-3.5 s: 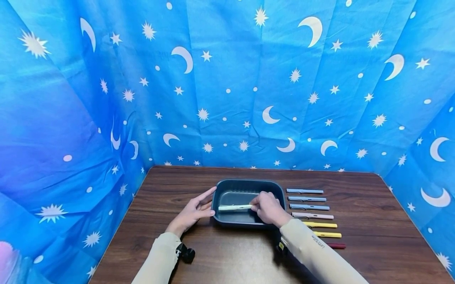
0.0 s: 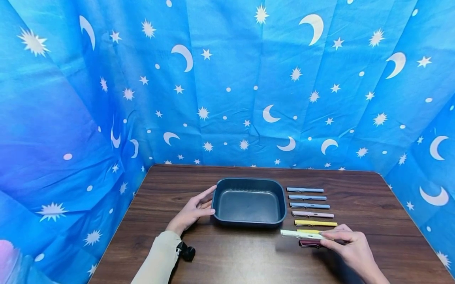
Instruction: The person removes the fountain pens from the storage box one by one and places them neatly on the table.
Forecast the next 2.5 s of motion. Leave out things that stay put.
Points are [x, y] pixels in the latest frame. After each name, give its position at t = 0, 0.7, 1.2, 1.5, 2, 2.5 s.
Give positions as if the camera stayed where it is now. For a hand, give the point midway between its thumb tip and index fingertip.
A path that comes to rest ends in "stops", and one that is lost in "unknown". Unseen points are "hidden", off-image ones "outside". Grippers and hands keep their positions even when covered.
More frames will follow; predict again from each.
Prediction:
pale green fountain pen: [304, 235] [320, 254] stops
right hand: [309, 234] [327, 252] stops

